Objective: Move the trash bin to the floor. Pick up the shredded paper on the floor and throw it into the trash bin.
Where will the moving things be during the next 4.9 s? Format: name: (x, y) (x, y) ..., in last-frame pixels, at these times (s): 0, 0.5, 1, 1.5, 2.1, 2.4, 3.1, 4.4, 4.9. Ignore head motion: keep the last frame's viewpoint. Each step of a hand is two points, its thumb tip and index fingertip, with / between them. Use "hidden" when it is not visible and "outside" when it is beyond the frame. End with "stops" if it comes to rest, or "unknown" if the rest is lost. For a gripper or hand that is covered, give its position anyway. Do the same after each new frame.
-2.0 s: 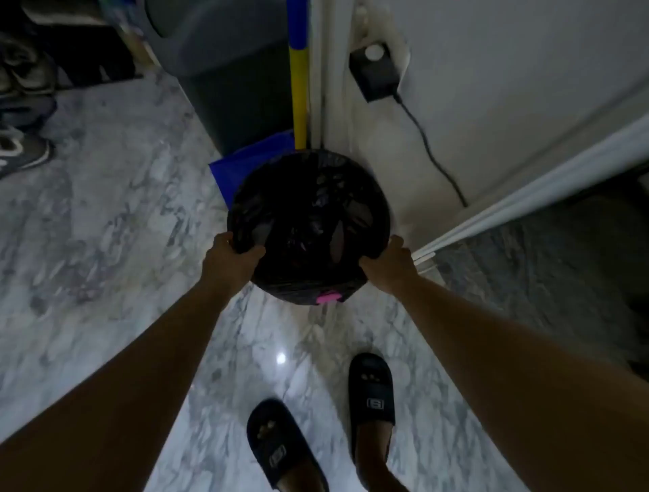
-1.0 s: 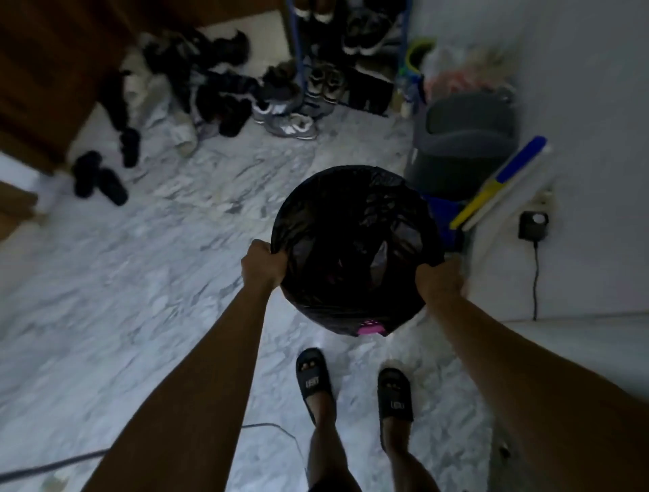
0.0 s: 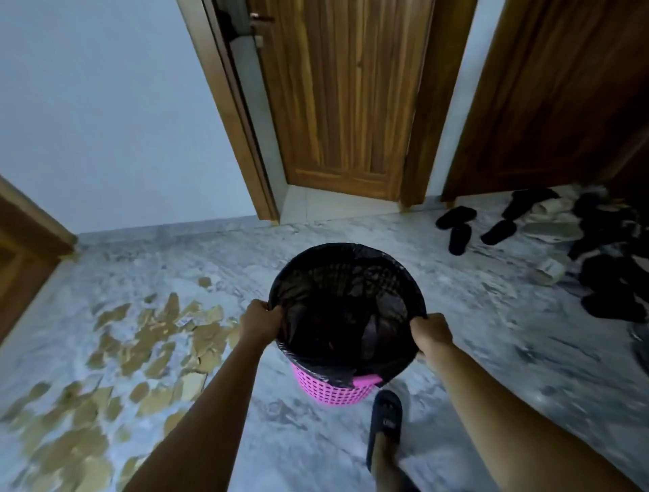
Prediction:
pink trash bin with black liner: (347, 320) (332, 301) (338, 304) (338, 298) (338, 274) stops
handful of torn cardboard scraps: hidden hidden hidden hidden hidden hidden hidden (188, 417) (174, 411)
left hand: (281, 308)/(277, 319) (279, 277)/(282, 277) (296, 277)/(298, 282) (297, 272)/(289, 271) (221, 244)/(208, 242) (131, 319)/(114, 313) (7, 472)/outside (201, 427)/(187, 412) (180, 413)/(174, 420)
right hand: (417, 325)/(416, 325) (372, 268)/(374, 269) (360, 282)/(360, 281) (346, 273)/(356, 268) (271, 234)/(271, 224) (190, 296)/(185, 278) (78, 415)/(65, 395) (227, 402)/(210, 404) (221, 406)/(223, 395)

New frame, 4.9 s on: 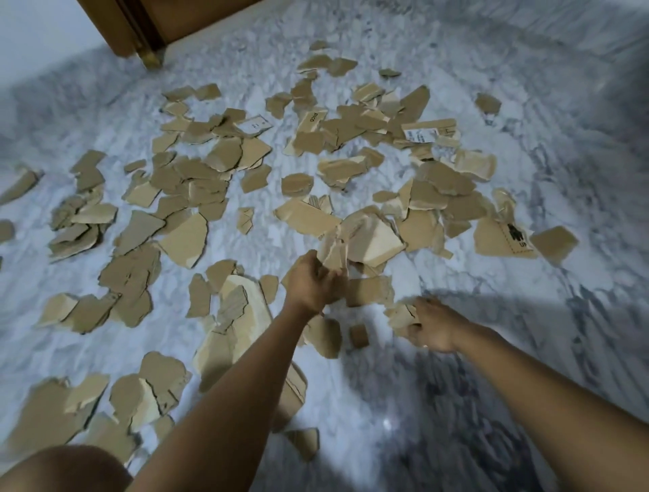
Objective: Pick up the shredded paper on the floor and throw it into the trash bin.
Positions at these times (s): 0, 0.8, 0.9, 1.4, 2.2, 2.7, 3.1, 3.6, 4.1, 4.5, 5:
handful of torn cardboard scraps: (333, 260) (323, 331) (321, 331) (316, 283) (321, 283) (322, 283) (324, 287) (440, 232) (509, 238) (514, 244) (522, 209)
handful of torn cardboard scraps: (403, 319) (366, 351) (373, 342) (358, 293) (365, 301) (357, 237) (365, 252) (537, 219) (556, 258) (552, 265) (595, 263)
left hand: (337, 271)/(322, 272) (319, 331)/(306, 308) (319, 328)/(305, 320) (310, 288)/(306, 263) (316, 282)/(304, 264) (311, 287)/(302, 268) (322, 288)/(311, 275) (444, 238)/(432, 222) (500, 239)/(505, 220) (499, 254)/(516, 222) (519, 211)/(514, 193)
right hand: (403, 329)/(411, 308) (368, 351)/(375, 340) (374, 346)/(384, 337) (358, 312)/(363, 273) (364, 322)/(380, 280) (353, 251)/(361, 218) (359, 268)/(369, 240) (536, 228)/(542, 205) (554, 261)/(553, 234) (544, 262)/(561, 248) (586, 264)/(606, 260)

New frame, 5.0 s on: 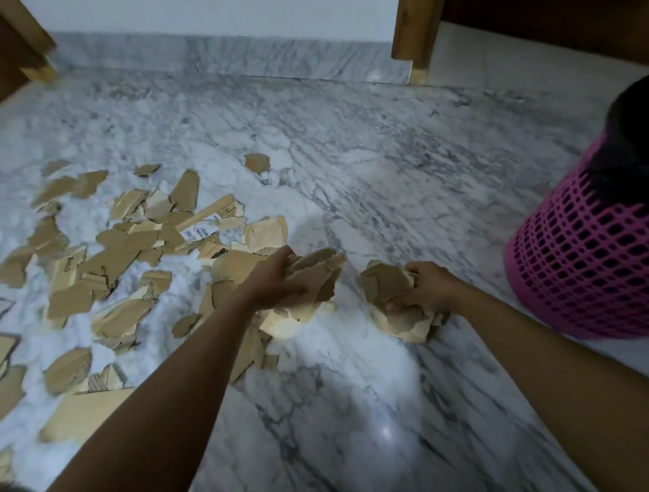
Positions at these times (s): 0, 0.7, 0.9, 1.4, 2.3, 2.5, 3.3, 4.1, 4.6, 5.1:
handful of torn cardboard scraps: (309, 284) (218, 346) (223, 350) (222, 354) (334, 165) (570, 50) outside outside hidden hidden
handful of torn cardboard scraps: (396, 300) (274, 337) (272, 345) (270, 348) (451, 171) outside outside outside hidden hidden
left hand: (308, 288)/(294, 271) (215, 367)/(206, 343) (229, 367)/(211, 330) (229, 366)/(212, 340) (342, 159)/(316, 164) (555, 45)/(497, 59) outside outside (261, 267)/(256, 263) (230, 351)/(201, 324)
right hand: (388, 308)/(402, 289) (256, 345)/(271, 327) (256, 353)/(272, 330) (245, 351)/(262, 331) (429, 147)/(447, 144) outside outside outside (304, 279)/(310, 260) (273, 366)/(285, 341)

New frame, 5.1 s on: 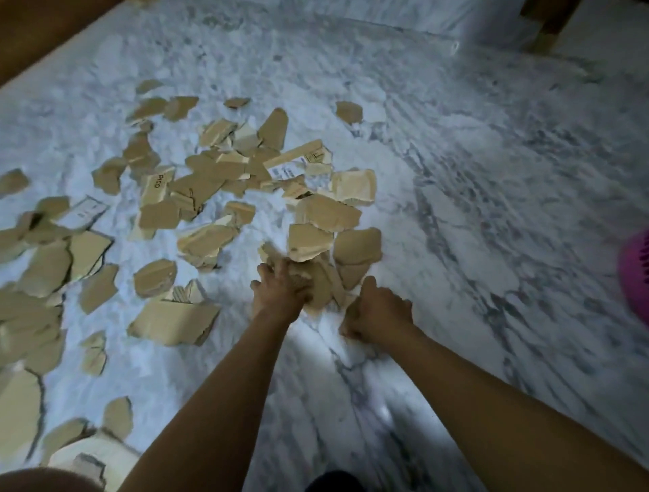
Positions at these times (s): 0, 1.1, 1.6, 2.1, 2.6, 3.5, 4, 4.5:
bunch of cardboard scraps with white label: (319, 289) (318, 267) (334, 251) (341, 267) (331, 258) (313, 213) (316, 179) (335, 200)
left hand: (310, 293)/(284, 262) (299, 293)/(276, 268) (298, 289)/(287, 287) (331, 295)/(301, 259) (305, 285)/(291, 278) (304, 238)/(298, 218) (279, 207)/(277, 204) (312, 215)/(311, 194)
right hand: (351, 315)/(364, 295) (341, 258)/(359, 233) (358, 237)/(367, 232) (361, 266)/(374, 240) (364, 267)/(371, 250) (320, 224)/(340, 211) (348, 186)/(364, 166) (354, 210)/(367, 186)

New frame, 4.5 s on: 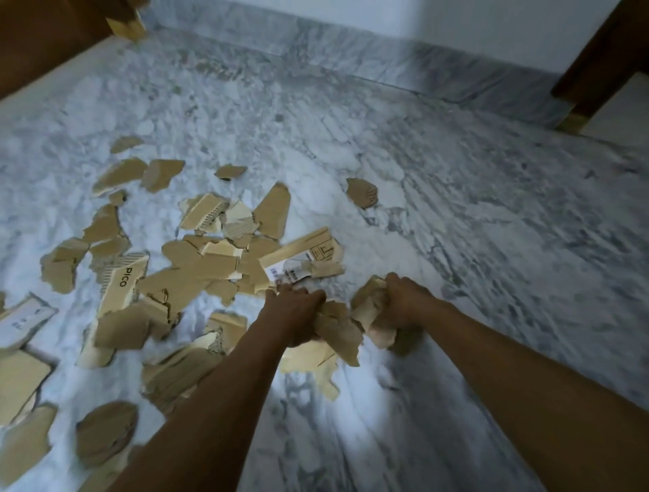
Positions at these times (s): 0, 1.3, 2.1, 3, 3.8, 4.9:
bunch of cardboard scraps with white label: (350, 320) (309, 334) (320, 247) (303, 268) (237, 328) (305, 222)
left hand: (320, 335)/(319, 302) (289, 410)/(278, 372) (289, 265)/(256, 251) (294, 257)/(271, 251) (197, 385)/(187, 352) (278, 221)/(268, 206)
right hand: (372, 327)/(386, 288) (305, 286)/(298, 244) (348, 207)/(369, 184) (330, 261)/(321, 238) (265, 321)/(267, 278) (311, 204)/(313, 195)

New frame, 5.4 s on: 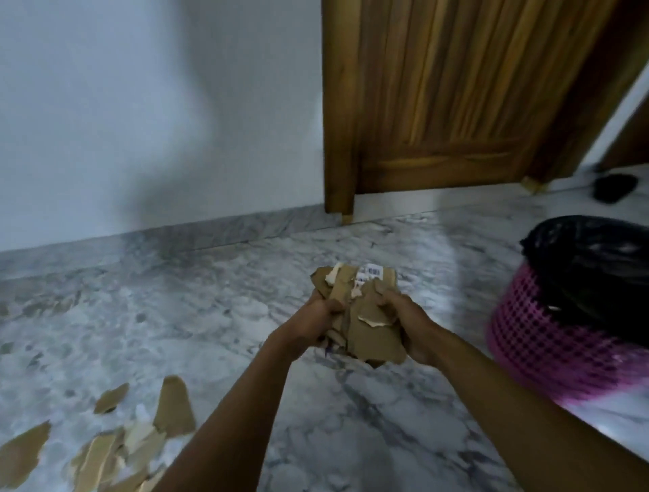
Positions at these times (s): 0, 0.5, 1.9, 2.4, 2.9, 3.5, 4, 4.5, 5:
bunch of cardboard scraps with white label: (360, 312) (552, 234) (639, 305) hidden hidden hidden hidden hidden hidden
left hand: (344, 303)/(350, 300) (512, 226)/(504, 210) (416, 258)/(420, 259) outside outside outside outside outside outside
right hand: (375, 290)/(364, 304) (548, 228)/(540, 221) (457, 247)/(462, 259) (274, 468)/(275, 462) outside outside outside outside/(159, 488) outside/(177, 487)

